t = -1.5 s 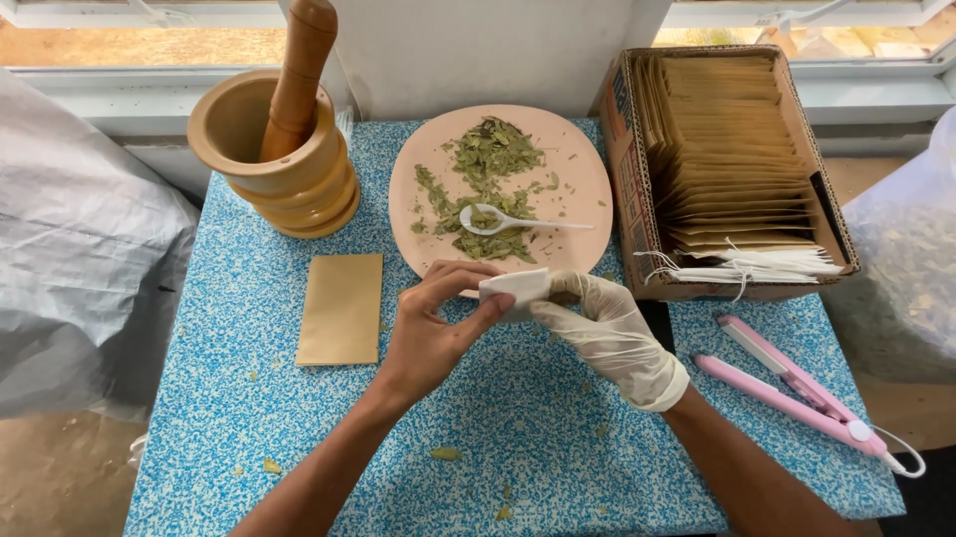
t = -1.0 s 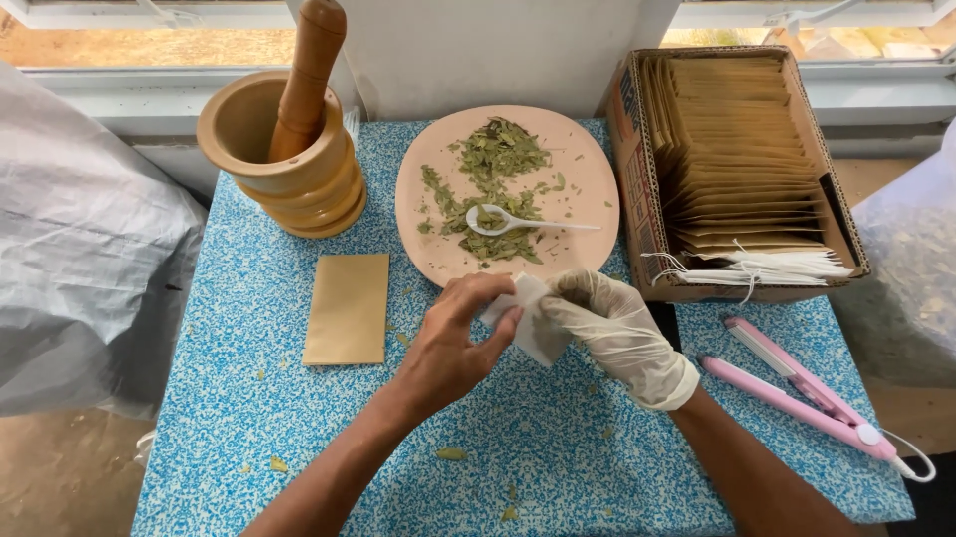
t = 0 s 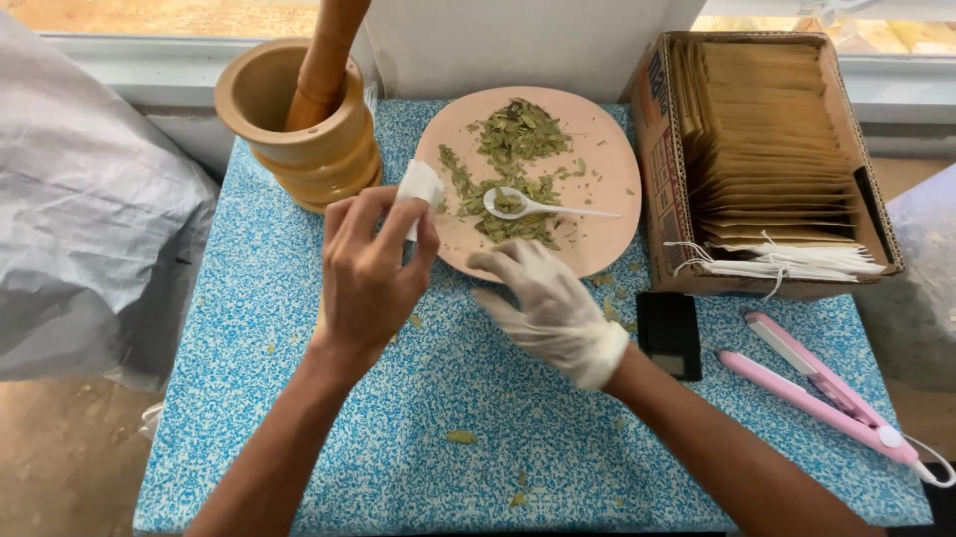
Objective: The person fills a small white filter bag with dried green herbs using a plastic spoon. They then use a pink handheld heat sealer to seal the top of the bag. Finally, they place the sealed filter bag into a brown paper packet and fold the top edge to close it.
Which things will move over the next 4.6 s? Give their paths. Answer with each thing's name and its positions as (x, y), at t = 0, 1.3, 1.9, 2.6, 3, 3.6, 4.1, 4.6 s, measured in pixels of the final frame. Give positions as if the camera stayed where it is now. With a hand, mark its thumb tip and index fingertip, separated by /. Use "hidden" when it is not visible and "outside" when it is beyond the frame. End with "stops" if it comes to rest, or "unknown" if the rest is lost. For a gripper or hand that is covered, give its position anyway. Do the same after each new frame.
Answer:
white filter bag with herbs: (418, 197) (350, 209) (345, 209) (423, 245) (484, 283) (481, 279) (486, 288) (498, 287)
brown paper packet: (369, 288) (369, 288) (359, 309) (516, 313) (560, 350) (543, 324) (554, 324) (549, 338)
left hand: (422, 212)/(428, 216) (361, 217)/(361, 215) (356, 215)/(356, 214) (437, 255)/(429, 250) (508, 317)/(491, 290) (493, 304)/(491, 293) (498, 317)/(496, 305) (501, 322)/(502, 305)
right hand: (470, 290)/(469, 262) (394, 271)/(402, 238) (373, 245)/(383, 225) (547, 248)/(537, 249) (560, 285)/(555, 284) (541, 301)/(539, 292) (552, 300)/(559, 287) (533, 313)/(533, 302)

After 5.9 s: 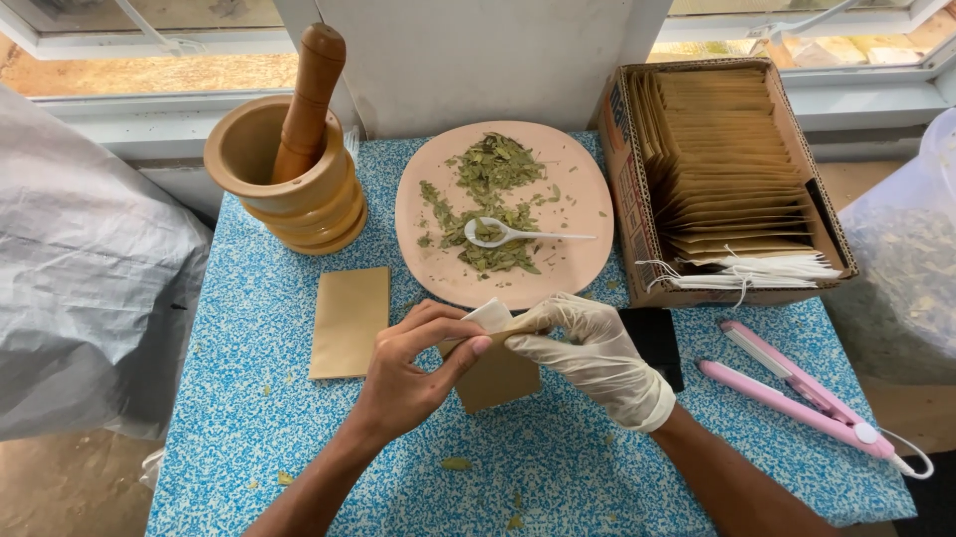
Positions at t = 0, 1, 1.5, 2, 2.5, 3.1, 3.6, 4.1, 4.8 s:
white filter bag with herbs: (481, 321) (483, 326) (479, 331) (482, 337) (465, 319) (467, 315) (469, 318) (462, 312) (442, 302)
brown paper packet: (496, 371) (492, 376) (489, 379) (492, 383) (478, 364) (474, 354) (466, 355) (482, 355) (478, 330)
left hand: (484, 344)/(488, 340) (489, 349)/(487, 348) (489, 355)/(487, 354) (493, 365)/(489, 357) (477, 344)/(476, 343) (473, 336)/(469, 335) (478, 341)/(476, 340) (476, 340)/(468, 320) (452, 320)/(451, 319)
right hand: (507, 342)/(506, 332) (506, 331)/(505, 336) (501, 341)/(492, 341) (506, 343)/(525, 351) (489, 337)/(472, 325) (483, 339)/(461, 330) (489, 336)/(497, 330) (499, 333)/(499, 329) (503, 336)/(492, 316)

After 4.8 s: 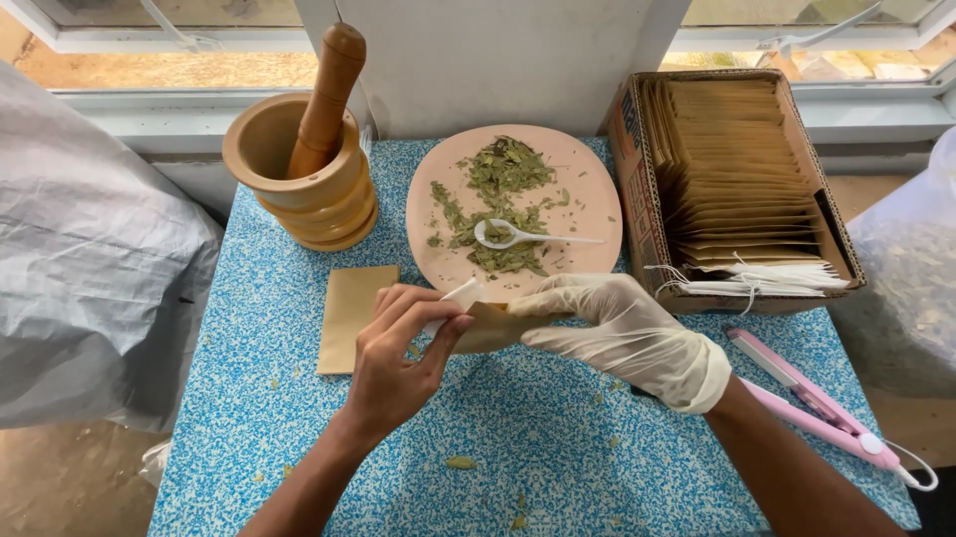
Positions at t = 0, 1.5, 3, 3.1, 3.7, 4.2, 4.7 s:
white filter bag with herbs: (457, 300) (459, 301) (437, 292) (435, 292) (443, 311) (440, 311) (437, 292)
brown paper packet: (493, 328) (504, 308) (515, 291) (511, 293) (523, 295) (520, 295) (514, 298)
left hand: (466, 318)/(465, 317) (470, 316)/(461, 321) (454, 303)/(452, 308) (454, 303)/(452, 309) (468, 315)/(463, 322) (464, 315)/(461, 321) (451, 304)/(453, 307)
right hand: (518, 335)/(507, 315) (516, 313)/(508, 297) (553, 298)/(567, 286) (556, 298)/(568, 286) (541, 310)/(564, 283) (540, 317)/(560, 292) (558, 323)/(564, 302)

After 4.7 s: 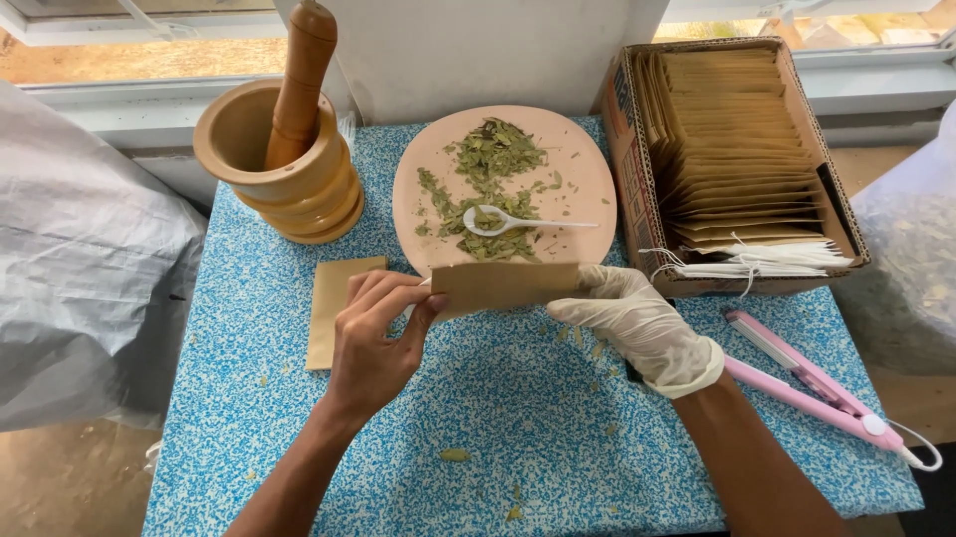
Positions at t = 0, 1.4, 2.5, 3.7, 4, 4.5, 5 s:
white filter bag with herbs: (424, 283) (425, 285) (428, 305) (433, 285) (436, 287) (429, 284) (425, 279)
brown paper packet: (505, 286) (505, 291) (519, 288) (508, 317) (508, 315) (501, 317) (497, 314)
left hand: (439, 296)/(441, 299) (439, 297)/(444, 299) (455, 307)/(450, 309) (441, 296)/(441, 294) (441, 299)/(443, 296) (434, 296)/(437, 295) (428, 290)/(431, 290)
right hand: (552, 311)/(558, 289) (555, 325)/(546, 293) (558, 326)/(545, 290) (544, 351)/(524, 314) (543, 352)/(526, 319) (528, 358)/(507, 318) (535, 361)/(512, 314)

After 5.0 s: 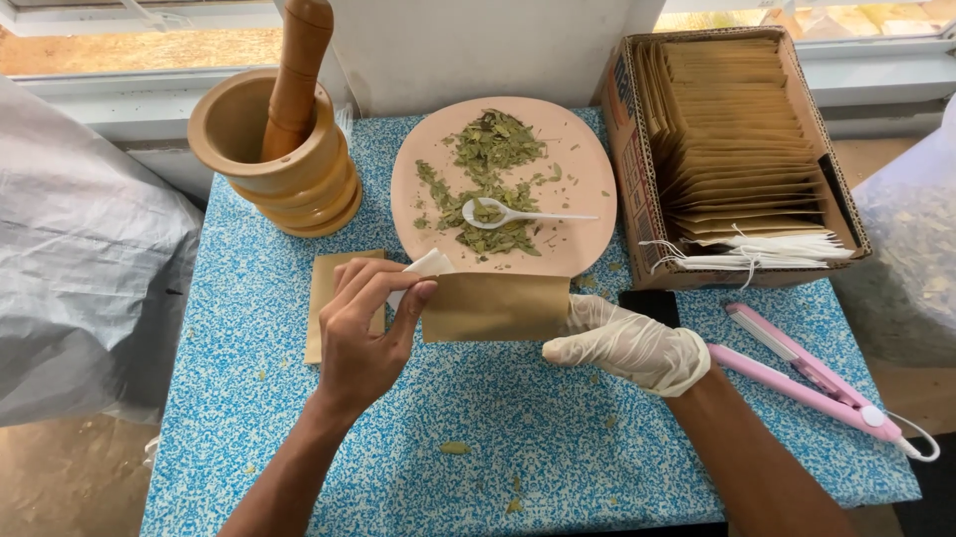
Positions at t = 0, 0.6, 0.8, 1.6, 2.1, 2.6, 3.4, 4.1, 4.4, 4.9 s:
white filter bag with herbs: (423, 272) (428, 272) (429, 266) (424, 268) (432, 276) (431, 277) (432, 277) (427, 290) (430, 295) (437, 298)
brown paper packet: (496, 307) (495, 302) (495, 304) (493, 310) (496, 314) (501, 313) (503, 312) (519, 287) (524, 279) (526, 280)
left hand: (426, 283)/(429, 283) (426, 282)/(434, 285) (426, 282)/(433, 284) (424, 282)/(430, 286) (433, 290)/(439, 297) (437, 291)/(440, 296) (440, 289)/(440, 293) (450, 300)/(446, 300) stops
right hand: (534, 354)/(511, 307) (538, 357)/(515, 300) (538, 356)/(516, 294) (553, 353)/(524, 304) (518, 357)/(508, 308) (531, 351)/(522, 311) (535, 345)/(525, 304) (558, 316)/(536, 278) (566, 310)/(544, 272) (570, 303)/(545, 267)

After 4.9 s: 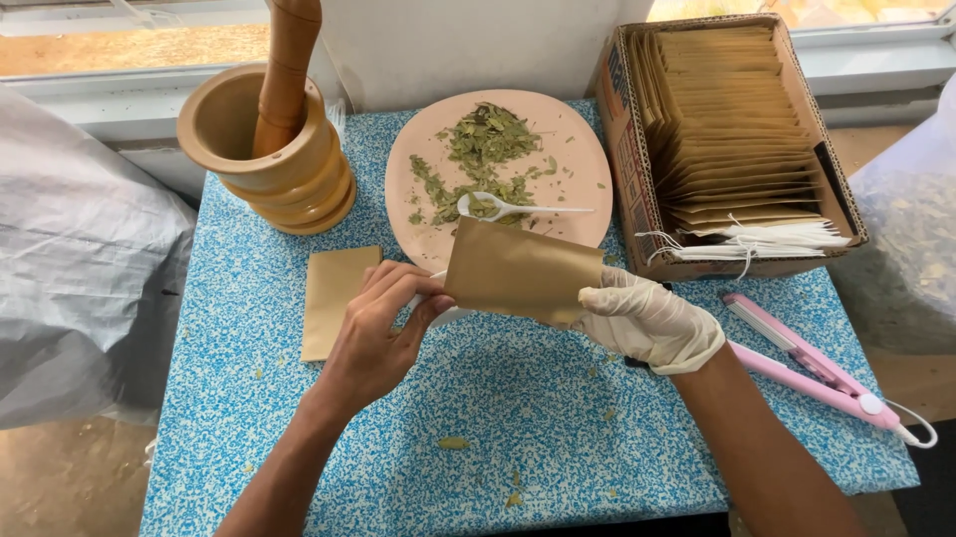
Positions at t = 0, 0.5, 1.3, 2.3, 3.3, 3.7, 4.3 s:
white filter bag with herbs: (435, 292) (424, 267) (414, 231) (516, 289) (487, 265) (493, 273) (520, 305)
brown paper packet: (524, 273) (503, 305) (497, 307) (478, 338) (455, 319) (466, 329) (483, 351)
left hand: (448, 299)/(448, 298) (433, 281)/(435, 279) (432, 274)/(424, 253) (525, 371)/(522, 298) (504, 341)/(482, 271) (506, 355)/(490, 280) (510, 383)/(516, 320)
right hand: (569, 295)/(543, 260) (545, 325)/(534, 294) (523, 340)/(510, 300) (500, 393)/(462, 331) (515, 357)/(471, 294) (525, 284)/(529, 240) (515, 300)/(513, 284)

